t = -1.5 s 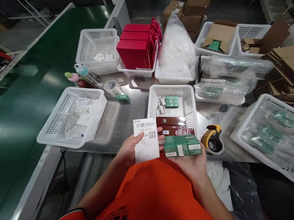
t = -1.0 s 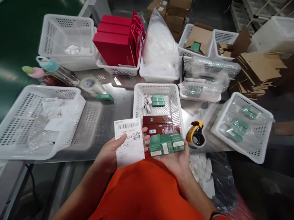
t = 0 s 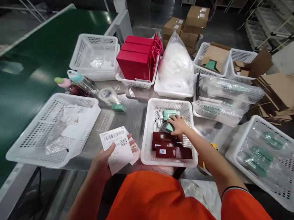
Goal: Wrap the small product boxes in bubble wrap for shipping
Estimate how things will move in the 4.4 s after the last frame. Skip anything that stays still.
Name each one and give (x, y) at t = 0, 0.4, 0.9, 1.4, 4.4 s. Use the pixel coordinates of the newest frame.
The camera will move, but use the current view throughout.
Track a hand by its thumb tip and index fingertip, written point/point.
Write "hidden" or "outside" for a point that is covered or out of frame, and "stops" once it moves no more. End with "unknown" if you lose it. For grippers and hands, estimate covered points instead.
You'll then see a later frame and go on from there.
white shipping label: (116, 150) (119, 143) (122, 143) (121, 142) (133, 165)
pink and white paper slip: (135, 153) (134, 145) (134, 138) (135, 139) hidden
bunch of small green boxes: (171, 125) (167, 133) stops
bunch of long green boxes: (170, 114) (170, 114) (170, 114) (166, 115) (198, 190)
left hand: (119, 141)/(126, 135) (121, 134)/(126, 130) (124, 134)/(127, 131) (122, 132)/(129, 133) (137, 156)/(140, 148)
right hand: (173, 134)/(168, 122) (171, 138)/(164, 129) (173, 139)/(163, 125) (167, 121)/(165, 109) (210, 177)/(185, 166)

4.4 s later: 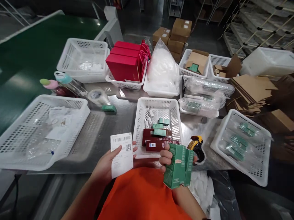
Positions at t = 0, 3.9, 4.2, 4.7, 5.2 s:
white shipping label: (122, 155) (124, 152) (121, 152) (117, 144) (121, 145)
bunch of long green boxes: (179, 166) (177, 150) (179, 121) (161, 114) (163, 115)
left hand: (125, 145)/(129, 140) (124, 142)/(135, 138) (122, 142)/(129, 137) (117, 136)/(126, 134) (121, 136)/(131, 136)
right hand: (188, 153)/(168, 147) (179, 142)/(166, 132) (171, 121)/(179, 106) (155, 114)/(156, 107) (155, 137)/(154, 134)

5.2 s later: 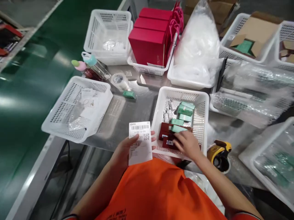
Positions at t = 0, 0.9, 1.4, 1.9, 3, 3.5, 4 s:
white shipping label: (140, 142) (135, 157) (137, 164) (121, 148) (98, 72) (92, 93) (86, 112)
pink and white paper slip: hidden hidden hidden (137, 144) (114, 92) (108, 96) (101, 100)
long dark red box: (175, 143) (191, 152) (186, 160) (197, 149) (181, 143) stops
left hand: (141, 135)/(150, 133) (137, 145)/(143, 138) (139, 149)/(145, 140) (128, 144)/(129, 138) (99, 74)/(96, 66) unknown
right hand: (175, 138)/(174, 133) (207, 141)/(190, 140) (196, 144)/(179, 144) (192, 148)/(196, 135) (178, 144)/(178, 135) unknown

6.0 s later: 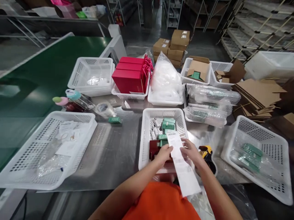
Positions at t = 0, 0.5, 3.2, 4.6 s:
pink and white paper slip: (182, 163) (180, 125) (177, 127) (177, 127)
pair of small green boxes: hidden hidden (146, 150) (118, 155)
left hand: (176, 146)/(174, 147) (140, 152)/(138, 152) (149, 146)/(145, 144) (119, 154)/(111, 153)
right hand: (180, 147)/(179, 139) (179, 130)/(176, 126) (152, 148)/(150, 148) (127, 151)/(126, 146)

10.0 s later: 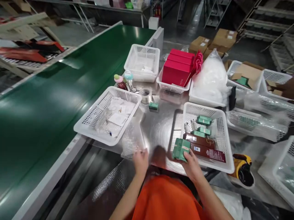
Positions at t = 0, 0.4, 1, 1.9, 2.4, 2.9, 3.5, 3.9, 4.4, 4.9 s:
pair of small green boxes: (181, 150) (175, 146) (163, 139) (151, 135) (149, 137) (149, 137) (151, 136) (151, 137) stops
small white and silver bottle: (186, 149) (177, 144) hidden hidden hidden hidden (156, 136) (155, 136) hidden hidden
bubble wrap sheet: (134, 147) (143, 156) (138, 159) (139, 156) (139, 156) (139, 156) (139, 156) (141, 154) (141, 156) (141, 157)
left hand: (145, 150)/(145, 149) (167, 149)/(169, 146) (149, 153)/(146, 141) (148, 151)/(147, 141) (147, 150)/(143, 141) (146, 144)/(144, 135) (150, 140)/(154, 136) (151, 138)/(154, 135) (151, 139)/(153, 135) (148, 138)/(152, 134)
right hand: (184, 150)/(183, 145) (176, 146)/(177, 138) (162, 139)/(166, 132) (153, 139)/(153, 128) (151, 142)/(150, 130) (152, 142)/(151, 129) (158, 137)/(157, 127) (165, 128)/(166, 129) (158, 138)/(157, 140) (155, 142)/(153, 139)

